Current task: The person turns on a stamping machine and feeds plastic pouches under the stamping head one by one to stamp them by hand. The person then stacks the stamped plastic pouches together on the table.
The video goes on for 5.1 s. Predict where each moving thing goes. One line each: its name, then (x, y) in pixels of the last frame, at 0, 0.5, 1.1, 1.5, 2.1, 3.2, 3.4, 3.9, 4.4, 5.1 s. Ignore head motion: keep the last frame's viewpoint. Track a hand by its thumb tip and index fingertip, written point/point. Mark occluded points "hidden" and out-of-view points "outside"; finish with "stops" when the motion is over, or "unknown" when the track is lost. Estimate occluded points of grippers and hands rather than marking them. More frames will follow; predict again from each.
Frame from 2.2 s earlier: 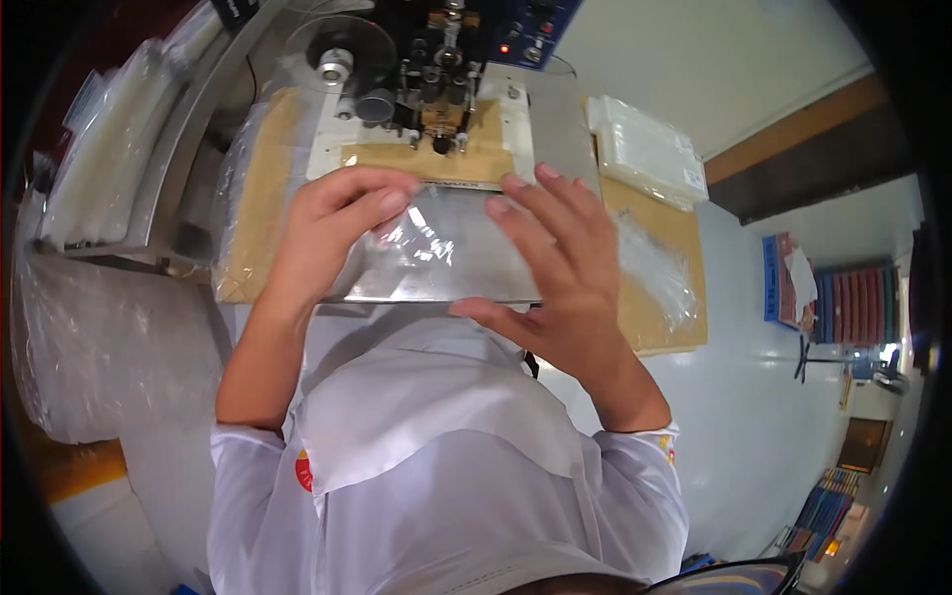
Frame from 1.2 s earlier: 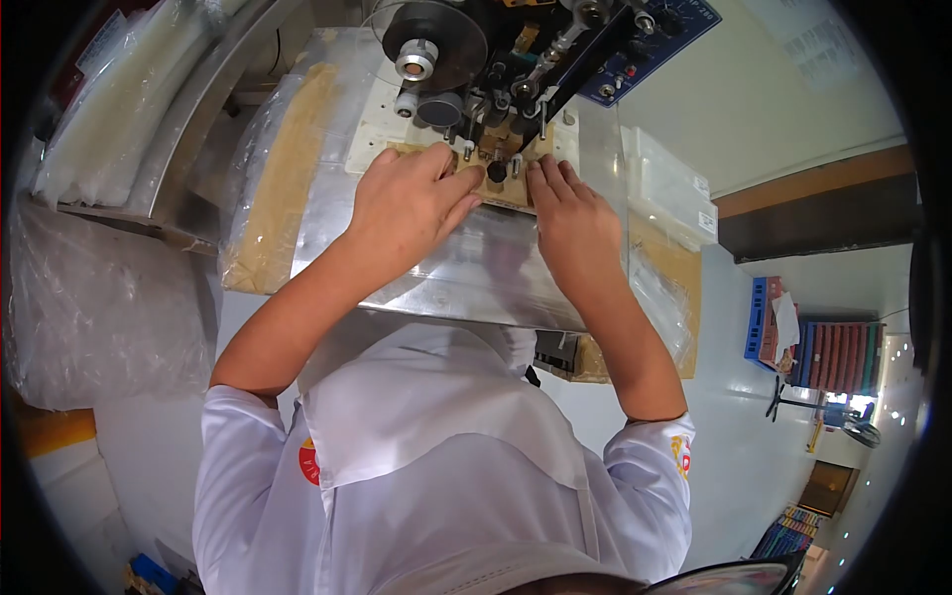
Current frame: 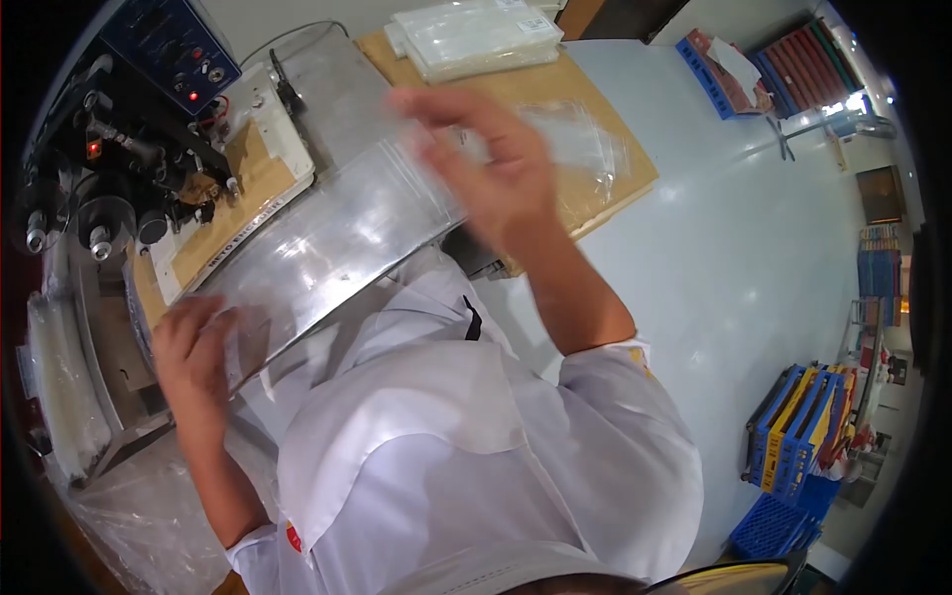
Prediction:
clear plastic pouch: (416, 171) (205, 360) (194, 382) (219, 397) (247, 257) (366, 71) (463, 31) hidden hidden hidden
clear plastic pouch: hidden hidden hidden hidden hidden hidden hidden (535, 136) (201, 374) (192, 398)
left hand: (221, 333)/(225, 318) (178, 410)/(137, 384) (151, 392)/(141, 376) (198, 412)/(180, 412) (209, 268)/(194, 244) (257, 318)/(238, 281) (266, 331)/(251, 292) (243, 329)/(248, 302) (191, 404)/(183, 400) (191, 410)/(191, 410)
right hand: (402, 149)/(394, 98) (243, 346)/(227, 331) (250, 399)/(238, 397) (254, 396)/(250, 381) (304, 234)/(265, 217) (397, 68)/(363, 52) (525, 53)/(503, 28) (485, 120)/(494, 90) (208, 347)/(188, 328) (214, 381)/(191, 361)

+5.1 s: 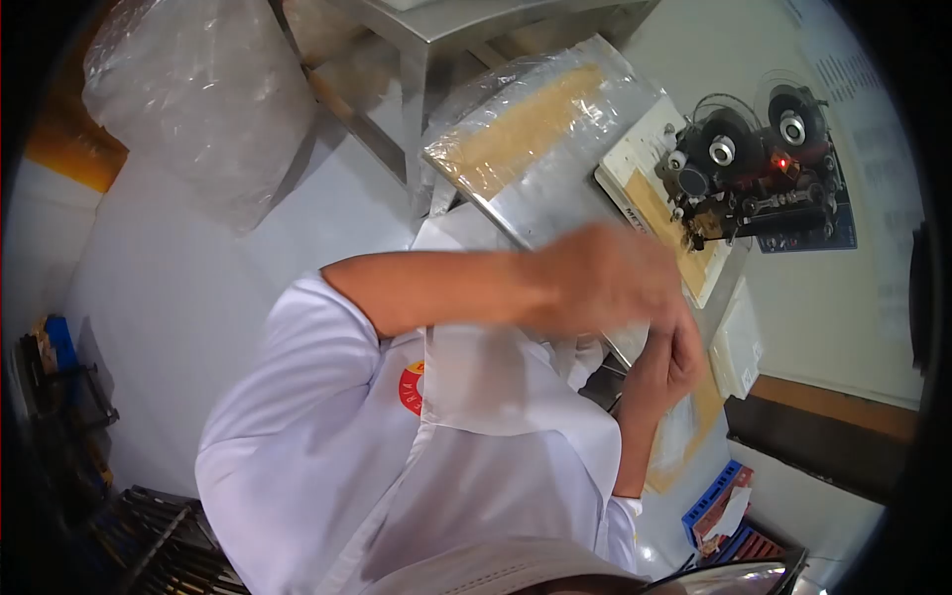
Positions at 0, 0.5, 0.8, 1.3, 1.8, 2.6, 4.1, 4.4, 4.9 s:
clear plastic pouch: (669, 307) (653, 294) (703, 350) (689, 289) (683, 261) (753, 330) hidden hidden hidden
left hand: (659, 303)/(659, 303) (645, 267)/(659, 252) (686, 336)/(695, 317) (681, 265)/(685, 217) (660, 264)/(675, 251) (643, 293)/(668, 272) (653, 247)/(649, 226) (655, 275)/(656, 282) (661, 269)/(679, 254)
right hand: (655, 310)/(664, 278) (683, 315)/(682, 290) (695, 363)/(730, 332) (695, 344)/(712, 320) (702, 318)/(705, 279) (750, 357)/(757, 326) (688, 329)/(692, 306) (645, 327)/(658, 306) (691, 322)/(683, 303)

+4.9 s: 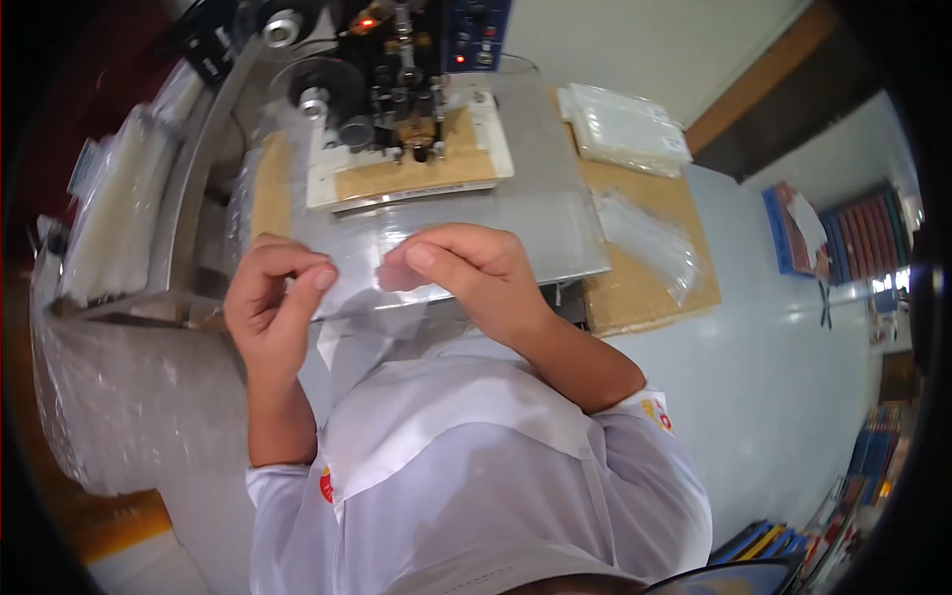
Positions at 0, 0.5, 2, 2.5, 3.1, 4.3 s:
clear plastic pouch: (361, 290) (383, 290) (448, 261) (424, 235) (437, 251) (433, 178)
left hand: (327, 275)/(315, 254) (352, 276)/(339, 260) (409, 266)/(408, 247) (390, 229)/(366, 173) (396, 259)/(401, 237) (410, 200)/(412, 179)
right hand: (405, 264)/(386, 258) (411, 291)/(402, 279) (458, 285)/(455, 215) (476, 245)/(439, 221) (505, 264)/(459, 216) (494, 166)/(457, 143)

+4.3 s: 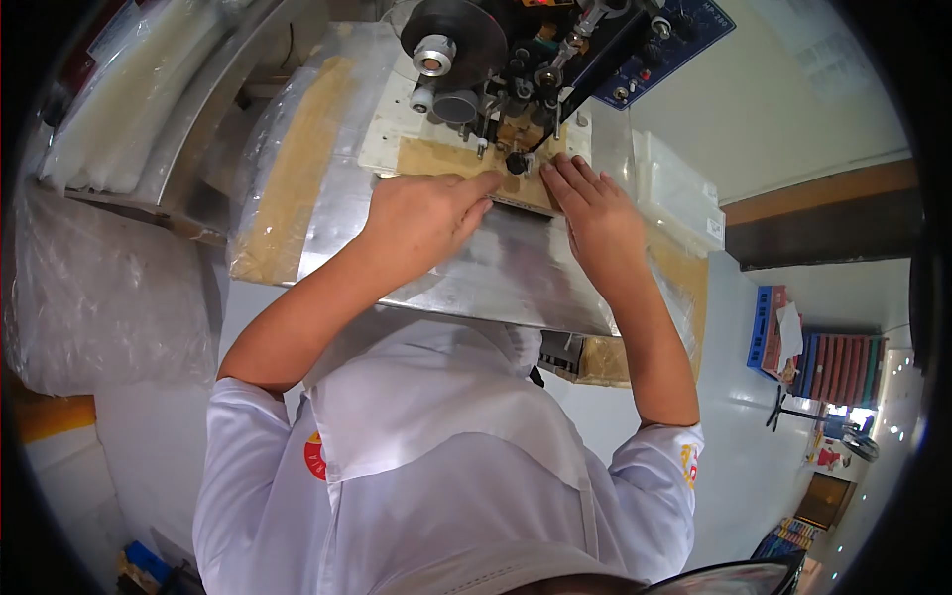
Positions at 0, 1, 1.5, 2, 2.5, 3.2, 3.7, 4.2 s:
clear plastic pouch: hidden (660, 308) (472, 343) (483, 379) (463, 350) (504, 216) (494, 184) (614, 186)
left hand: (482, 206)/(492, 183) (425, 306)/(440, 271) (434, 350)/(426, 311) (463, 439)/(437, 418) (443, 313)/(451, 300) (465, 210)/(460, 160) (401, 207)/(399, 159) (436, 303)/(455, 242)
right hand: (575, 203)/(551, 164) (658, 289)/(677, 275) (516, 365)/(533, 353) (510, 342)/(511, 335) (500, 344)/(500, 333) (560, 237)/(543, 200) (568, 203)/(550, 164) (622, 208)/(601, 176)

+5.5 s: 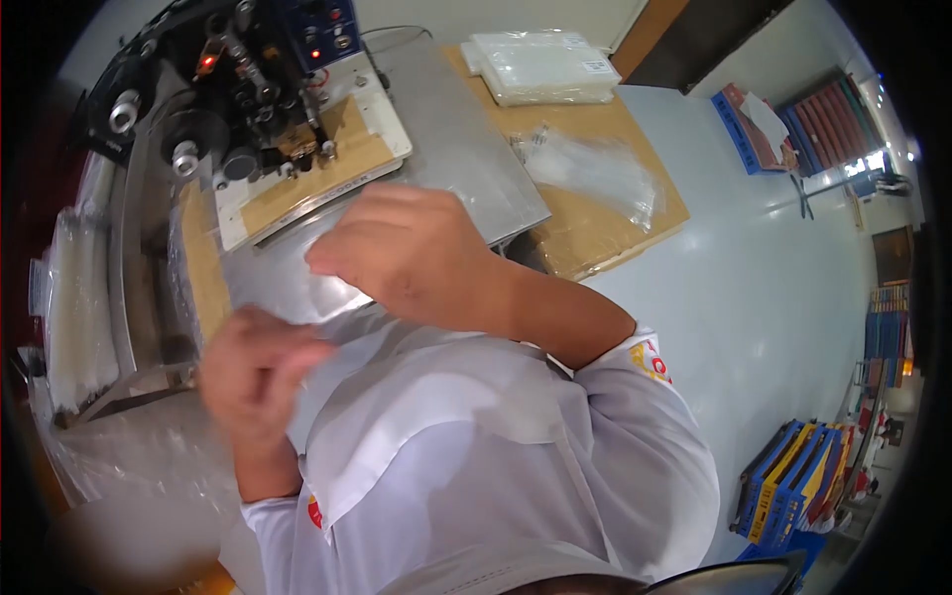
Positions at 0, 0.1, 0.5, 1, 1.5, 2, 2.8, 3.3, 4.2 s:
clear plastic pouch: (320, 305) (330, 323) (315, 326) (340, 313) (328, 210) (320, 194) (327, 178) (525, 69) hidden
left hand: (301, 329)/(294, 332) (325, 317)/(318, 316) (309, 325)/(302, 319) (305, 295)/(309, 284) (291, 217)/(285, 192) (303, 231)/(289, 205) (311, 224)/(298, 193) (329, 333)/(326, 287) (326, 359)/(317, 353)
right hand: (334, 275)/(328, 260) (332, 306)/(324, 298) (338, 319)/(324, 315) (353, 298)/(335, 259) (396, 204)/(349, 173) (394, 190)/(347, 166) (381, 161)/(343, 131) (570, 109)/(533, 85) (337, 299)/(313, 296)

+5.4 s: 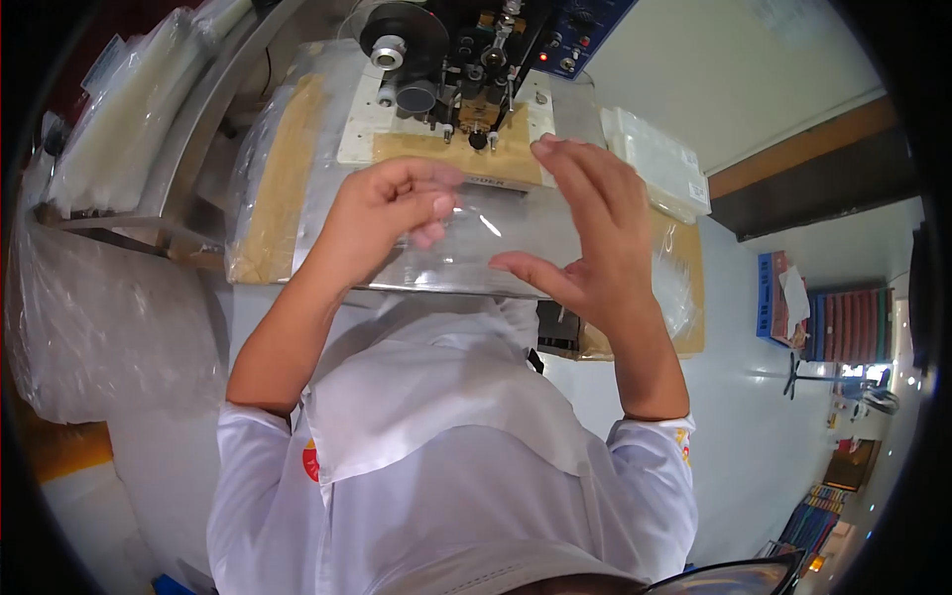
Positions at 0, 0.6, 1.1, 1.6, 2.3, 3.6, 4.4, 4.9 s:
clear plastic pouch: (491, 216) (458, 175) (458, 168) (472, 162) (646, 155) hidden hidden hidden
clear plastic pouch: hidden hidden hidden hidden hidden (429, 325) (450, 297) (462, 200)
left hand: (445, 201)/(452, 180) (391, 188)/(380, 146) (373, 199)/(363, 155) (365, 200)/(356, 156) (410, 295)/(425, 243) (427, 334)/(396, 324) (422, 282)/(425, 267) (431, 151)/(436, 145)
right hand: (518, 232)/(531, 165) (543, 189)/(514, 164) (545, 177)/(516, 160) (535, 160)/(524, 140) (678, 185)/(662, 151) (470, 317)/(461, 297) (469, 310)/(479, 277) (494, 252)/(494, 188)

